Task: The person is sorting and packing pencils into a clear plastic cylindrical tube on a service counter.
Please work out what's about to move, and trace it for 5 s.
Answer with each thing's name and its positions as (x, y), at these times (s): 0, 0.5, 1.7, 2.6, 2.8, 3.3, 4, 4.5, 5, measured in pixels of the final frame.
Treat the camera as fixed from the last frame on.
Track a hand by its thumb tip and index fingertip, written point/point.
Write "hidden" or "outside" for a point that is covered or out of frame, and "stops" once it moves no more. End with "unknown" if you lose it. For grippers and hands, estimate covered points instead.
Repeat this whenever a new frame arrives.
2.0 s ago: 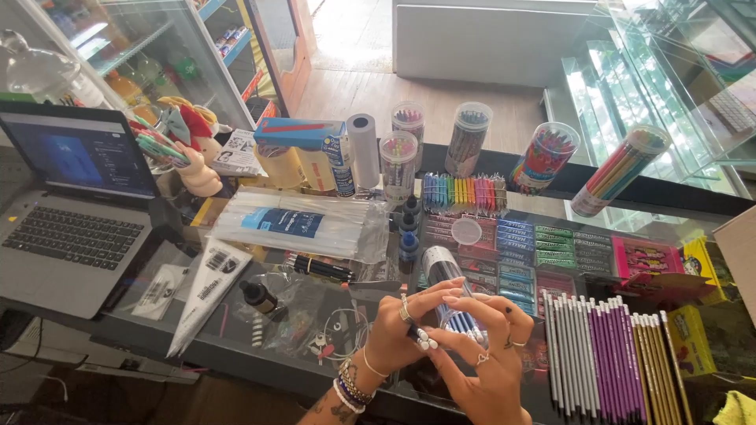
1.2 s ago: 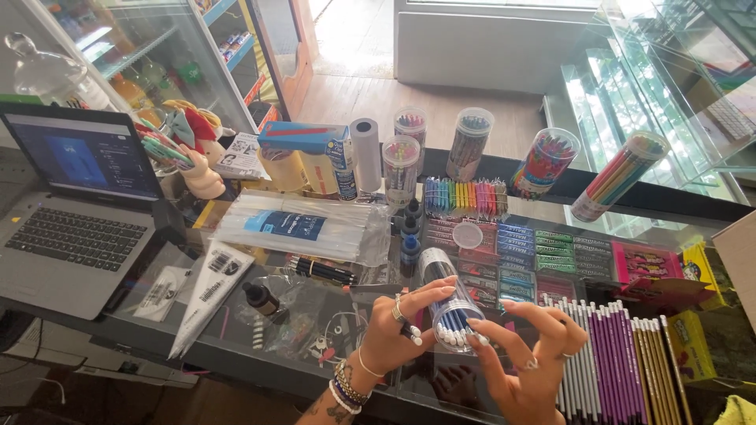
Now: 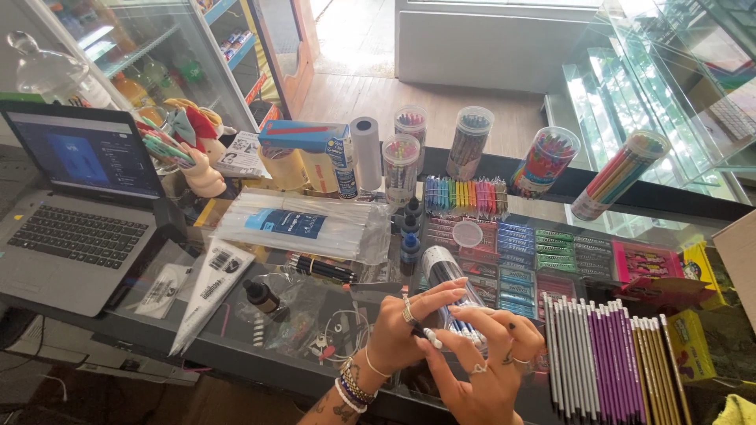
clear plastic pencil tube: (451, 293) (448, 295) (455, 293) (456, 294) (455, 294) (453, 292) (468, 304) (501, 296) (496, 302)
blue pencil: (423, 333) (515, 368) hidden hidden hidden hidden hidden hidden hidden
blue pencil: hidden (406, 321) (431, 336) hidden hidden hidden hidden hidden hidden
left hand: (447, 314)/(459, 293) (451, 317)/(447, 286) (451, 317)/(467, 297) (459, 317)/(458, 293) (459, 317)/(457, 292) (455, 317)/(453, 293) (472, 323)/(465, 296) (507, 320)/(498, 293) (502, 327)/(494, 297)
right hand: (422, 343)/(435, 337) (521, 395)/(534, 368) (423, 341)/(437, 334) (455, 363)/(463, 341) (455, 354)/(472, 330) (449, 356)/(460, 339) (507, 395)/(530, 379) (550, 406)/(567, 379) (537, 383)/(547, 378)

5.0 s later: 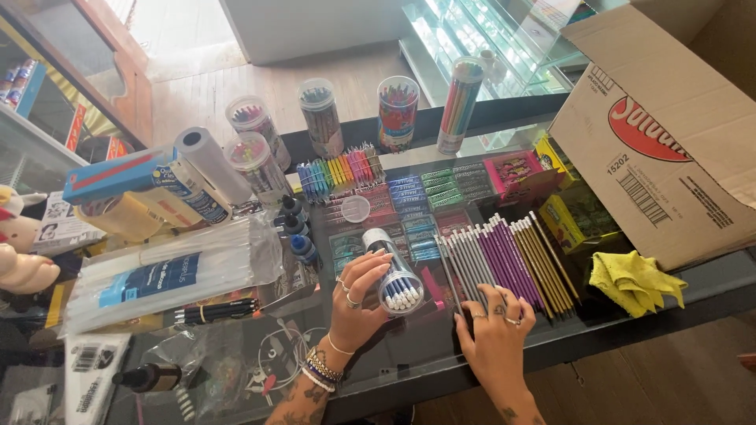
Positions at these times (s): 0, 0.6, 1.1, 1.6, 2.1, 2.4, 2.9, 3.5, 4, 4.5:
silver pencil: (450, 277) (406, 297) stops
purple pencil: hidden hidden hidden (479, 240) (490, 351) (416, 311) hidden hidden hidden hidden
right hand: (459, 318)/(465, 309) (462, 311)/(475, 306) (496, 279)/(498, 284) (477, 264)/(495, 270) (512, 364)/(494, 345) (409, 313)/(406, 301) (394, 316)/(401, 289) (426, 310)/(447, 271) (499, 297)/(507, 291) (484, 273)/(499, 280)

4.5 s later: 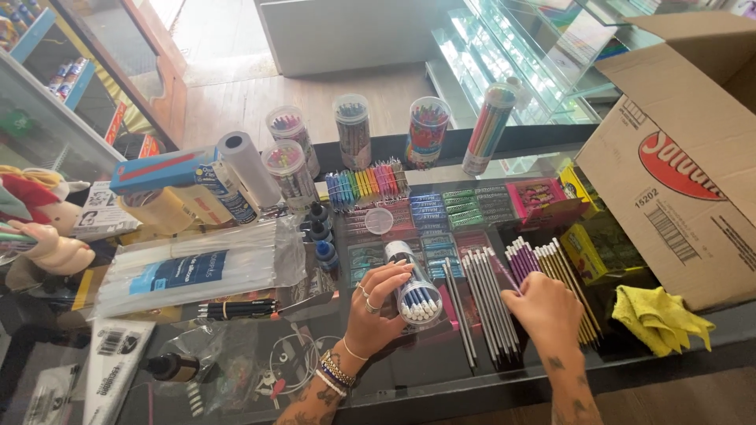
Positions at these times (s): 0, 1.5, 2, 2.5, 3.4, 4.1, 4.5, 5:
purple pencil: (510, 280) (419, 306) hidden hidden hidden hidden hidden hidden
purple pencil: hidden hidden hidden hidden (534, 350) (434, 312) (424, 314) hidden
right hand: (506, 296)/(521, 304) (417, 322)/(415, 303) (418, 336)/(429, 319) (515, 310)/(521, 300) (518, 341)/(514, 346) (435, 323)/(432, 306) (427, 322)/(420, 305) (435, 336)/(440, 311)

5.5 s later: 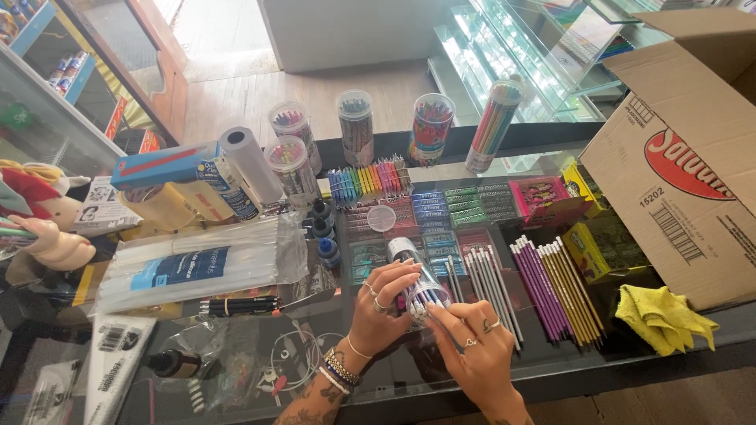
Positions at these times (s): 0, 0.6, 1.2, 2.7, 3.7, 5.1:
purple pencil: hidden hidden (530, 285) (435, 299) hidden hidden
right hand: (431, 320)/(433, 305) (435, 317)/(433, 298) (527, 303)/(536, 299) (448, 316)/(440, 297) (446, 325)/(447, 308) (466, 330)/(461, 321)

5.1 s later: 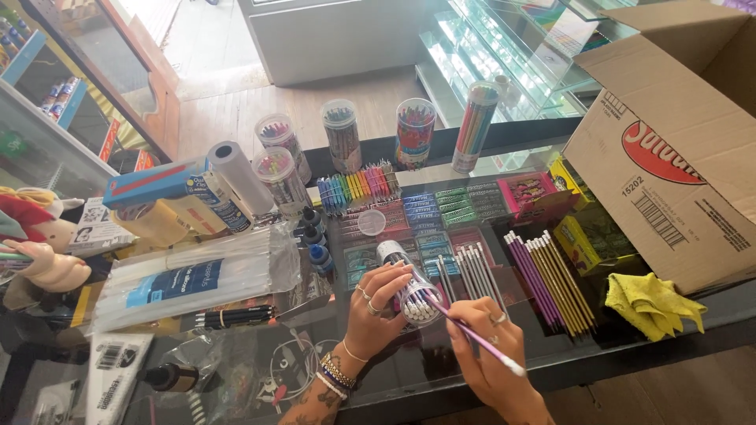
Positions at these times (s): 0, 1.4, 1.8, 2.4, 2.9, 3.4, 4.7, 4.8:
purple pencil: hidden (520, 266) (514, 261) (478, 338) (436, 317) hidden hidden hidden
purple pencil: hidden hidden (508, 271) (508, 271) (508, 271) (508, 271) (521, 391) (502, 380)
right hand: (454, 326)/(449, 317) (524, 283)/(532, 280) (520, 277)/(530, 283) (462, 336)/(463, 326) (431, 319)/(424, 295) (436, 330)/(435, 308) (508, 376)/(513, 380) (486, 370)/(488, 363)

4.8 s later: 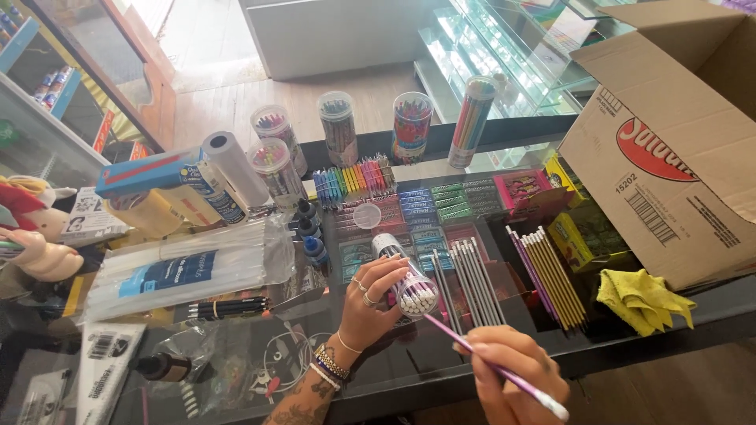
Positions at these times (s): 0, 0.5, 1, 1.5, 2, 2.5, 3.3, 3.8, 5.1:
clear plastic pencil tube: (405, 275) (403, 274) (404, 275) (402, 273) (404, 275) (400, 272) (401, 271) (394, 261) (397, 268)
purple pencil: (493, 364) (439, 320) hidden hidden hidden hidden hidden hidden hidden
purple pencil: hidden hidden hidden hidden (519, 252) (508, 255) (446, 336) (406, 310) hidden
purple pencil: hidden hidden hidden hidden hidden (530, 250) (530, 250) (530, 250) (510, 256)
right hand: (478, 360)/(480, 353) (431, 318)/(420, 300) (418, 324)/(425, 307) (456, 318)/(467, 301) (515, 289)/(527, 285) (519, 277)/(526, 271) (428, 329)/(429, 319) (396, 312)/(399, 287) (517, 275)/(529, 283)

